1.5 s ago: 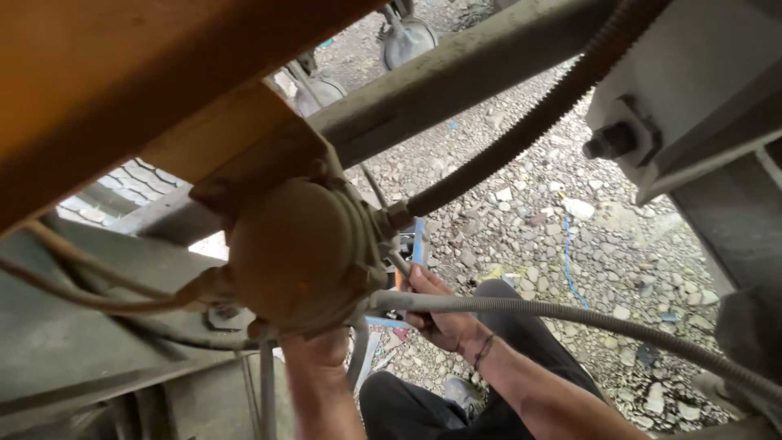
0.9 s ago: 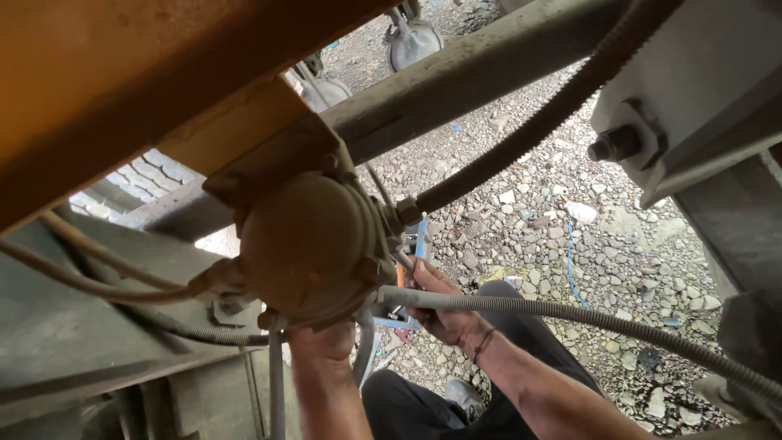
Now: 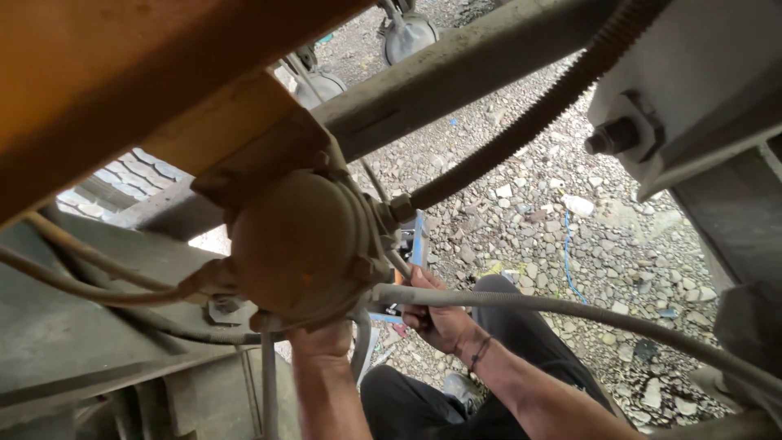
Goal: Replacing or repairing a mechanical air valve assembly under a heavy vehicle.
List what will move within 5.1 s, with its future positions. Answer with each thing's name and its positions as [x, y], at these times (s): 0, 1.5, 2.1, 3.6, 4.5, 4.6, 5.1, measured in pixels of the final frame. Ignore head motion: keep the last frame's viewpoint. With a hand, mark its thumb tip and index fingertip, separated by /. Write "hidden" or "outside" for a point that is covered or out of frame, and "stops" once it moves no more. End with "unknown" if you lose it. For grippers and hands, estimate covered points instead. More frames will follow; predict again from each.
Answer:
silver metal wrench: [401, 265] hidden hidden hidden [403, 243] [412, 252] hidden
left hand: [277, 288]/[306, 252] [284, 296]/[324, 265] [294, 301]/[319, 265] [399, 258]/[397, 257] [401, 251]/[394, 250] stops
right hand: [418, 270]/[405, 281] [388, 256]/[365, 258] [394, 258]/[377, 257] [388, 269]/[380, 261] [419, 245]/[414, 244] [441, 234]/[407, 253] [404, 295]/[395, 291]

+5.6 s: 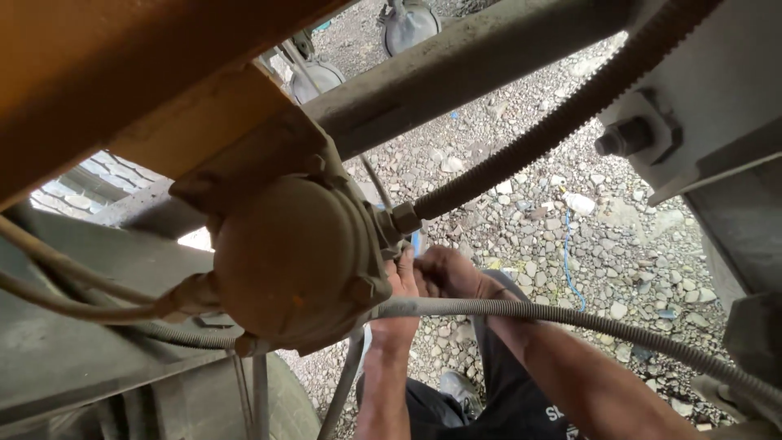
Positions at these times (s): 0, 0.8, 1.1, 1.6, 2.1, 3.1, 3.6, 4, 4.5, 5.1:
silver metal wrench: hidden [415, 256] [416, 253] [417, 246] [418, 240] [405, 253] [408, 253] [399, 252] stops
left hand: [409, 248]/[399, 238] [393, 238]/[395, 237] [395, 250]/[392, 250] [402, 253]/[391, 241] [397, 251]/[384, 229] [391, 249]/[375, 231] [375, 268]/[377, 236] [390, 260]/[398, 252] [331, 327]/[345, 300] [330, 323]/[352, 289]
right hand: [414, 261]/[407, 274] [429, 244]/[402, 261] [406, 267]/[388, 271] [394, 275]/[389, 280] [407, 242]/[399, 249] [409, 231]/[392, 259] [416, 243]/[408, 254] [403, 261]/[385, 251] [388, 259]/[394, 250] [399, 236]/[390, 245]

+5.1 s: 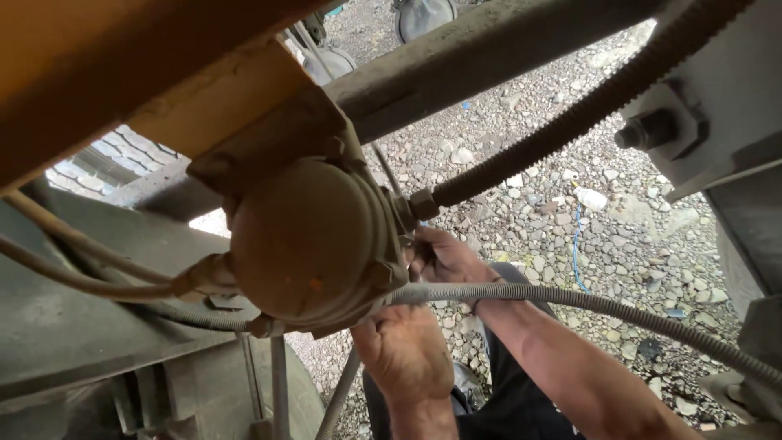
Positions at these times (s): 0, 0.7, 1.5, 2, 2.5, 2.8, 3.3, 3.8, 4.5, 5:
silver metal wrench: [408, 242] [417, 247] [429, 243] [441, 257] [443, 274] [444, 283] [443, 283] [412, 268] hidden hidden
dark cylindrical valve part: hidden hidden hidden hidden [404, 278] [407, 282] [400, 294] [415, 313] [401, 315] [419, 311]
left hand: [351, 303]/[374, 272] [361, 269]/[386, 262] [374, 279]/[396, 277] [369, 275]/[386, 248] [419, 285]/[402, 271] [421, 298]/[409, 284] [409, 300]/[403, 286] [398, 319]/[416, 306] [387, 322]/[406, 307] [402, 314]/[422, 304]
right hand: [413, 226]/[404, 235] [442, 227]/[423, 251] [455, 252]/[442, 243] [461, 266]/[451, 257] [450, 291]/[446, 277] [447, 300]/[441, 287] [446, 312]/[442, 305] [419, 287]/[425, 287] [390, 258]/[387, 236] [434, 285]/[428, 284]

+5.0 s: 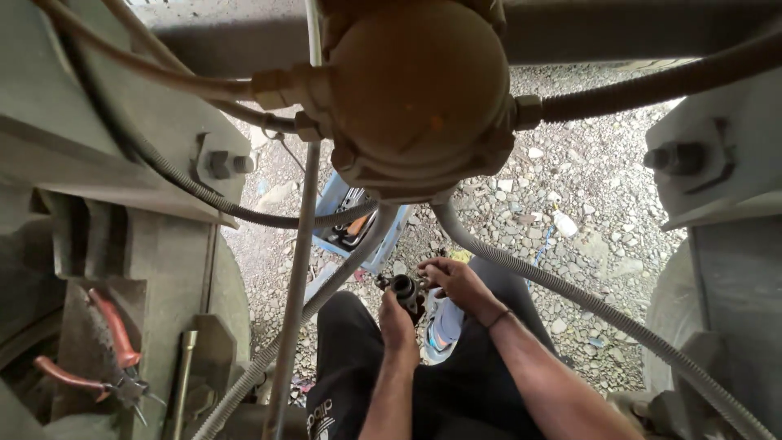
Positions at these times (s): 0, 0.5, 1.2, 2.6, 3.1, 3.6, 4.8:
dark cylindrical valve part: [404, 291] [410, 280] [456, 304] [461, 347] [324, 412] outside hidden
red-handled pliers: [115, 367] [115, 367] [115, 367] [115, 367] [115, 367] [115, 367] [81, 354]
left hand: [387, 289]/[409, 285] [392, 277]/[414, 272] [419, 298]/[438, 306] [461, 356]/[464, 349] [334, 413]/[346, 413] outside [104, 381]/[83, 376]
right hand: [428, 269]/[420, 268] [419, 292]/[414, 258] [450, 322]/[459, 282] [464, 376]/[466, 313] outside/[312, 387] outside/[292, 388] [314, 419]/[310, 387]

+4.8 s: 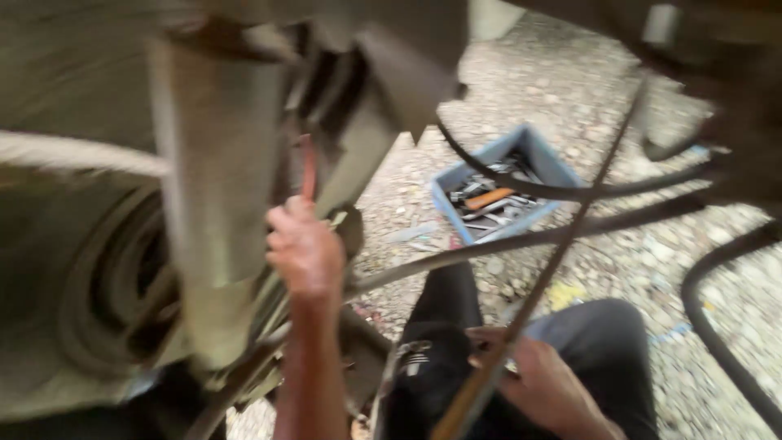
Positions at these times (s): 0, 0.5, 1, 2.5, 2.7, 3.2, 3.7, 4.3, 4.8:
red-handled pliers: [307, 189] [367, 219] [509, 371] [751, 270] [746, 266] [727, 276] [723, 275] [739, 276] [730, 275]
left hand: [311, 222]/[300, 209] [365, 263]/[349, 256] [445, 366]/[449, 357] outside [756, 260]/[730, 235] [689, 250]/[724, 224] [725, 246]/[749, 233] [747, 253]/[758, 234] [744, 255]/[763, 234]
right hand: [477, 363]/[475, 332] [526, 362]/[523, 337] [578, 427]/[576, 352] [688, 303]/[751, 241] [685, 301]/[745, 234] [679, 319]/[717, 256] [676, 316]/[719, 257] [687, 313]/[720, 254] [681, 293]/[709, 257]

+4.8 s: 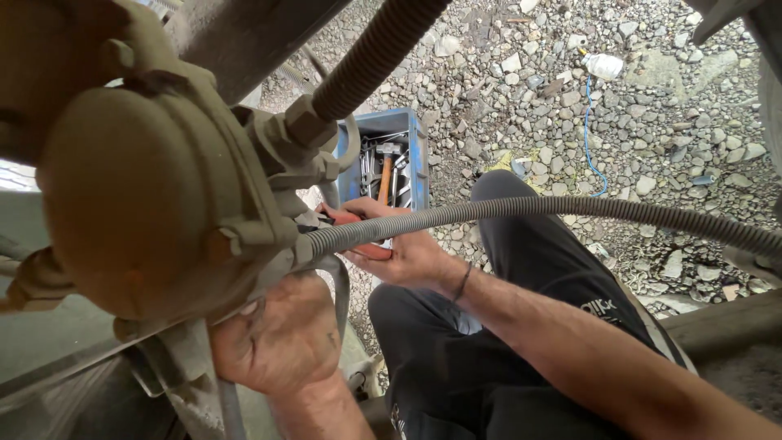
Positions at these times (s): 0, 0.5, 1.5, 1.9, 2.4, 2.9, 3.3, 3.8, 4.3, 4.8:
red-handled pliers: [340, 229] [340, 213] [360, 197] [376, 202] [354, 206] [341, 210] [351, 207] [343, 211] [357, 207] hidden
left hand: [238, 300]/[236, 269] [290, 293]/[261, 253] [211, 317]/[211, 277] [225, 334]/[211, 291] [217, 276]/[212, 260] [219, 244]/[233, 218] [282, 234]/[283, 210] [267, 242]/[270, 219] [248, 250]/[263, 222] [288, 234]/[290, 218]
right hand: [346, 259]/[335, 215] [336, 230]/[332, 199] [358, 207]/[345, 184] [364, 209]/[367, 202] [347, 218]/[358, 211] [343, 223]/[354, 216] [351, 214]/[362, 208] [342, 225]/[335, 197] [343, 237]/[342, 222] [346, 233]/[343, 232]

